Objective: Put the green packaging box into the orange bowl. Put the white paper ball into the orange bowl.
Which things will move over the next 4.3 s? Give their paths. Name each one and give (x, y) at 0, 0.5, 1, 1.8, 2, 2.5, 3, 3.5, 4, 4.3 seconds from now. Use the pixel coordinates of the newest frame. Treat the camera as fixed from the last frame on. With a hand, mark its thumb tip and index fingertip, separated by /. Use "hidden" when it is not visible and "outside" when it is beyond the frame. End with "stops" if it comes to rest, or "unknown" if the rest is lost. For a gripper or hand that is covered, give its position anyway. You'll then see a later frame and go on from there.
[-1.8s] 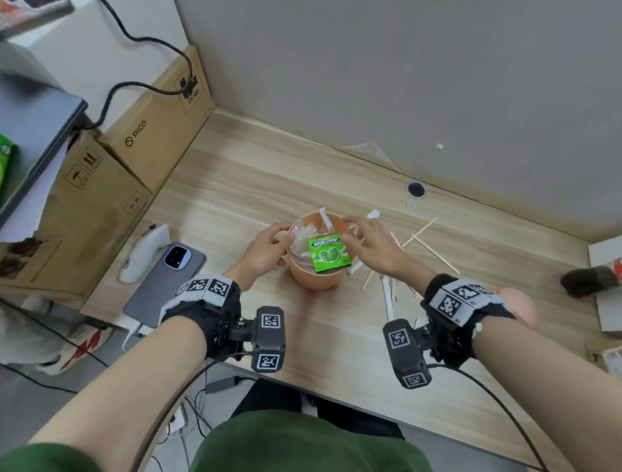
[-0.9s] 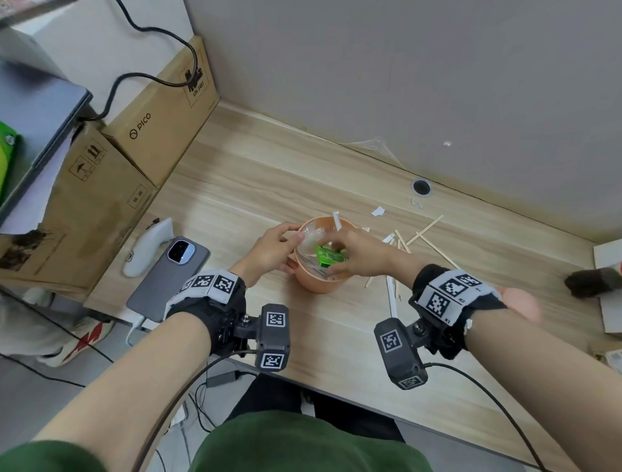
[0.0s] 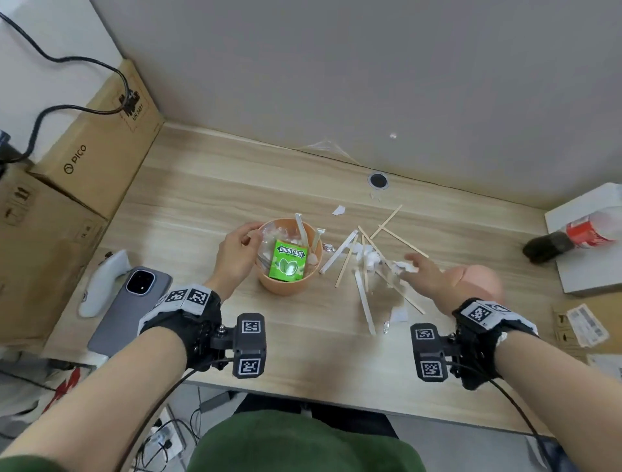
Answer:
crumpled white paper ball: (370, 258) (370, 258) (373, 252) (350, 219) (284, 249) (275, 274) stops
bunch of wooden sticks and wrapped straw: (364, 297) (364, 297) (364, 297) (364, 297) (364, 297) (364, 297) (363, 298) (381, 288) stops
left hand: (258, 230)/(265, 223) (260, 229)/(265, 222) (259, 231)/(264, 222) (259, 235)/(264, 226) (262, 234)/(267, 228) (258, 238)/(264, 231) (252, 242)/(261, 235) stops
right hand: (402, 273)/(403, 257) (390, 285)/(391, 270) (380, 253)/(380, 241) (342, 227)/(335, 222) (290, 260)/(275, 233) (378, 271)/(375, 254) (357, 301)/(344, 249) (384, 260)/(387, 244) (374, 274)/(372, 266) (375, 268)/(373, 267)

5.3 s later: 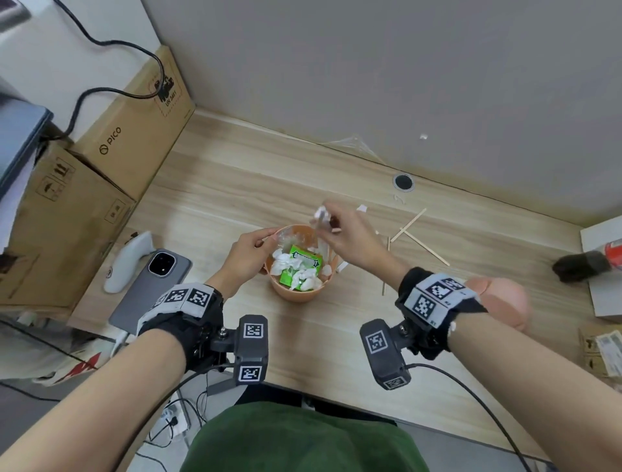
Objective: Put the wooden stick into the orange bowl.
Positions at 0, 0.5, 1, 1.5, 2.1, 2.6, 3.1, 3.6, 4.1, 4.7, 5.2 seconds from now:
bunch of wooden sticks and wrapped straw: (324, 238) (321, 249) (321, 260) (321, 262) (323, 263) (322, 262) (324, 267) stops
thin wooden stick: (403, 303) (403, 303) (403, 303) (403, 303) (403, 303) (403, 303) (403, 303) (403, 303) (403, 303) (413, 292) (416, 289)
small white paper piece: (413, 314) (413, 314) (413, 314) (413, 314) (413, 314) (413, 314) (412, 318) (411, 319) (426, 315) (403, 304) (409, 304)
right hand: (316, 224)/(324, 224) (321, 225)/(311, 221) (309, 260)/(302, 225) (331, 243)/(326, 237) (329, 254)/(330, 242) (332, 237)/(330, 235) (382, 235)/(361, 231) (405, 332)/(413, 297) (433, 308)/(428, 307) (404, 323)/(394, 287) (408, 309)/(404, 309)

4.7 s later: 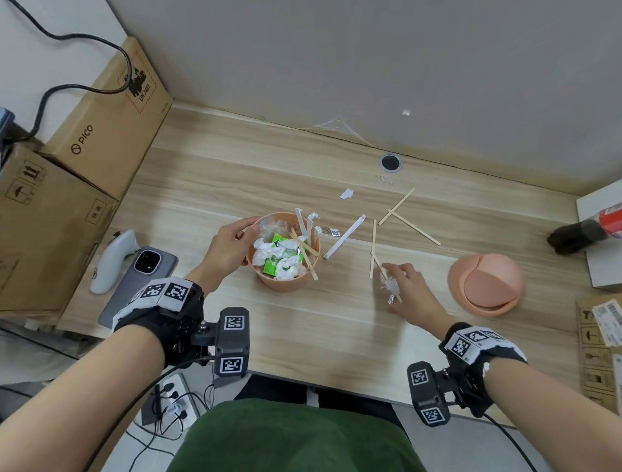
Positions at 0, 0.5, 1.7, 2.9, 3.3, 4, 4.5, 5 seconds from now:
thin wooden stick: (383, 272) (388, 269) (262, 196) hidden hidden hidden hidden hidden
small white paper piece: (393, 286) (399, 287) (291, 232) hidden hidden hidden hidden hidden
small silver foil scrap: (392, 300) (392, 300) (392, 300) (392, 300) (392, 300) (392, 300) (375, 303) (381, 321)
right hand: (395, 305)/(384, 270) (399, 291)/(394, 292) (282, 206)/(292, 219) (295, 215)/(283, 185) (306, 206)/(292, 209) (371, 249)/(365, 248) (378, 311)/(375, 287) (404, 312)/(394, 311)

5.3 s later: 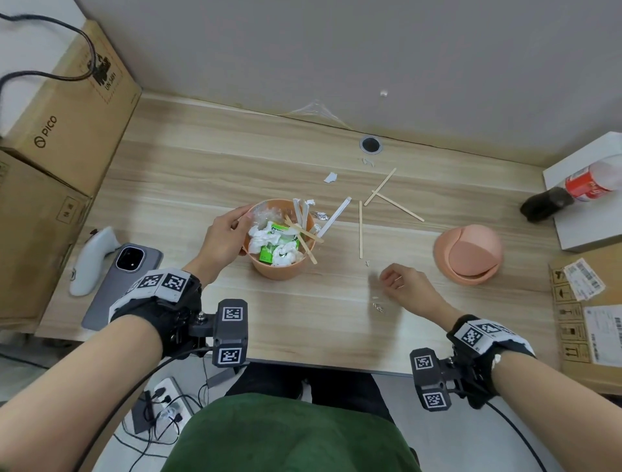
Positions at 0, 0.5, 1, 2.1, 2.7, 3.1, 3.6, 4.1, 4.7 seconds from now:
small silver foil scrap: (377, 307) (376, 294) (374, 282) (319, 193) hidden hidden hidden hidden hidden
crumpled silver foil wrapper: (322, 216) (322, 216) (322, 216) (322, 216) (322, 216) (322, 216) (322, 216) (309, 214) (316, 209)
torn white paper scrap: (330, 177) (330, 177) (330, 177) (330, 177) (330, 177) (330, 177) (318, 188) (316, 196) (313, 204)
left hand: (251, 211)/(261, 204) (251, 211)/(261, 204) (250, 212)/(261, 204) (251, 210)/(261, 203) (233, 203)/(244, 196) (233, 191)/(243, 183) (241, 184)/(255, 173) (237, 193)/(247, 186) (231, 200)/(244, 192)
right hand: (387, 292)/(383, 283) (381, 289)/(372, 292) (375, 284)/(367, 265) (321, 199)/(320, 197) (350, 219)/(343, 207) (364, 182)/(364, 158) (324, 203)/(315, 181) (320, 220)/(300, 205) (323, 216)/(319, 215)

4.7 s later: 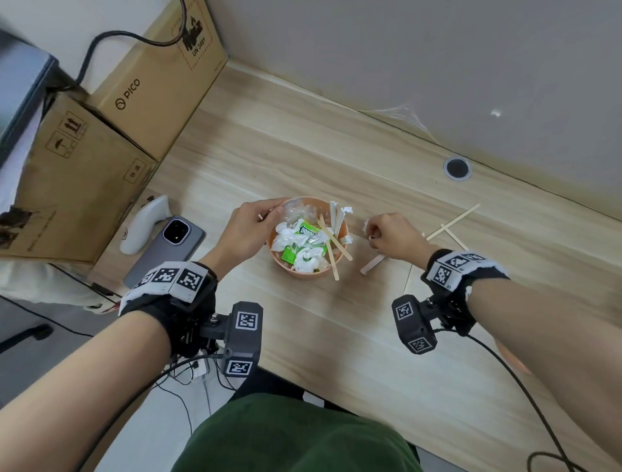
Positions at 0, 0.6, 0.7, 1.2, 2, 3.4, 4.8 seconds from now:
crumpled silver foil wrapper: (368, 230) (307, 239) (301, 241) (301, 241) (301, 241) hidden hidden
white wrapped straw with wooden sticks: (373, 263) (382, 265) (384, 265) (391, 266) (414, 263) (414, 263) (390, 280)
left hand: (279, 205)/(294, 198) (282, 205)/(293, 199) (282, 206)/(292, 199) (273, 209)/(284, 202) (271, 212)/(283, 204) (278, 214)/(287, 210) (275, 211)/(287, 205)
right hand: (375, 239)/(370, 237) (312, 226)/(309, 216) (332, 196)/(327, 194) (410, 265)/(395, 259) (368, 277)/(363, 277) (438, 268)/(467, 247) (398, 290)/(402, 285)

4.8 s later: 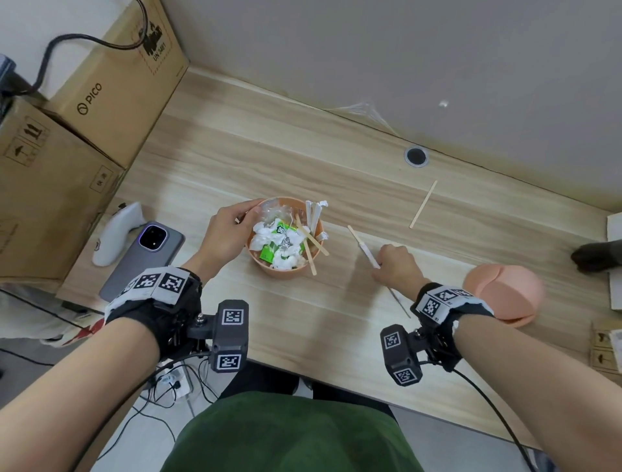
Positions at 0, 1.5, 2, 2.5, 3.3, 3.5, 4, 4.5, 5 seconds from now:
white wrapped straw with wooden sticks: (372, 259) (372, 260) (376, 264) (332, 155) (303, 220) (307, 225) (310, 219) (399, 208) (399, 208)
left hand: (258, 204)/(268, 198) (258, 213)/(268, 206) (258, 215)/(269, 207) (257, 213)/(267, 206) (259, 213)/(268, 206) (259, 212)/(270, 207) (265, 212)/(277, 206) (316, 197)/(327, 196) (333, 193)/(343, 192)
right hand: (379, 270)/(382, 265) (395, 265)/(390, 263) (396, 272)/(390, 269) (328, 154)/(331, 147) (291, 186)/(303, 154) (286, 167)/(288, 157) (306, 218)/(307, 205) (360, 205)/(358, 179) (367, 258)/(396, 211)

